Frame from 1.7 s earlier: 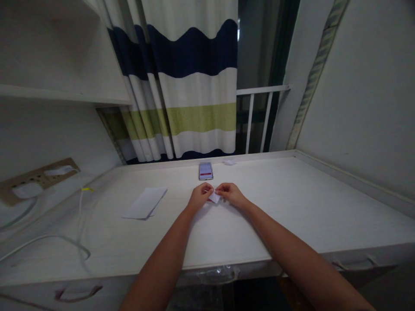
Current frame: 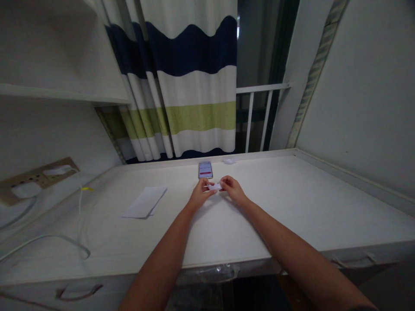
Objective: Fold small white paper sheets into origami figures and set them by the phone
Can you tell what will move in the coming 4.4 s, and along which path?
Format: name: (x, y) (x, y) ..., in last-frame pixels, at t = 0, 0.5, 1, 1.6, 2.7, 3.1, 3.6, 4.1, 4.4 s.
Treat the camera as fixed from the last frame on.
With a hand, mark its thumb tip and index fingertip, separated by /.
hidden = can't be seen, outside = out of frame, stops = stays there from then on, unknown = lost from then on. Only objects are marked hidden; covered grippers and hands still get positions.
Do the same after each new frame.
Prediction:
right hand: (219, 182)/(221, 183) (222, 179)/(224, 180) (223, 178)/(225, 179) (218, 191)/(213, 186) (216, 188)/(216, 189) (217, 190)/(217, 188) (216, 188)/(219, 183) (216, 189)/(218, 189) (216, 188)/(217, 187)

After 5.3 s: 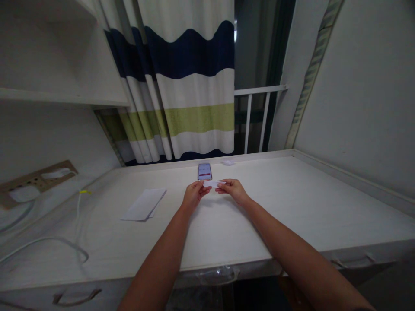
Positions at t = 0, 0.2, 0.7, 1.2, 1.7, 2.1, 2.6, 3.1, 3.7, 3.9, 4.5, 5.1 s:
small white origami boat: (212, 184) (211, 184) (211, 184) (210, 185) (215, 195) stops
left hand: (205, 180)/(207, 181) (203, 179)/(206, 181) (203, 179)/(205, 181) (201, 178)/(204, 181) (211, 184)/(213, 188) (215, 190)/(214, 185) stops
right hand: (217, 185)/(216, 183) (217, 184)/(215, 183) (218, 184)/(216, 182) (218, 183)/(216, 185) (215, 192)/(216, 193) (215, 192)/(216, 190) (214, 194)/(217, 191) (215, 193)/(218, 191) (216, 190)/(218, 190) stops

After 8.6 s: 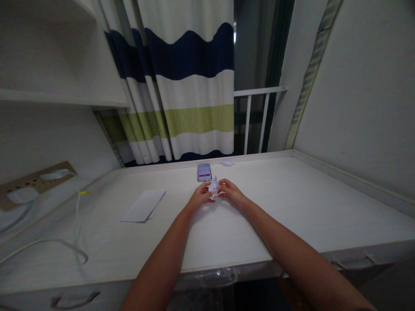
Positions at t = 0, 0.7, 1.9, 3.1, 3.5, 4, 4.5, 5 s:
small white origami boat: (214, 187) (215, 187) (233, 167) stops
left hand: (215, 193)/(214, 184) (212, 188)/(212, 184) (225, 165)/(225, 166) (227, 170)/(227, 166) (223, 182)/(225, 181) (210, 190)/(212, 189) (209, 188)/(211, 188) (212, 189)/(216, 190)
right hand: (217, 187)/(219, 185) (220, 183)/(221, 183) (238, 163)/(238, 167) (239, 164)/(239, 164) (230, 177)/(229, 178) (221, 187)/(221, 189) stops

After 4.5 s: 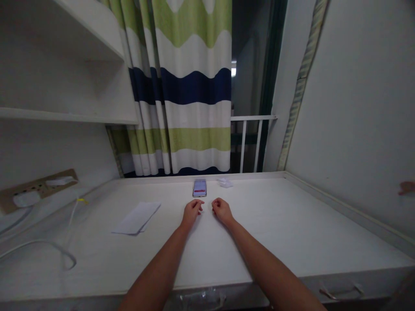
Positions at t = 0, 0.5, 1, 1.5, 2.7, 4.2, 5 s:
white paper sheet: (137, 218) (137, 218) (137, 218) (143, 216) (197, 201) (206, 212) (204, 215)
left hand: (202, 204)/(205, 205) (205, 205)/(209, 207) (178, 201)/(182, 198) (148, 217)/(143, 211) (190, 194)/(195, 197) (198, 210)/(201, 205) (201, 210)/(193, 193)
right hand: (214, 204)/(213, 207) (213, 206)/(215, 208) (213, 208)/(214, 209) (214, 209)/(214, 209) (209, 205)/(209, 208) (213, 206)/(212, 203) (208, 212)/(209, 208)

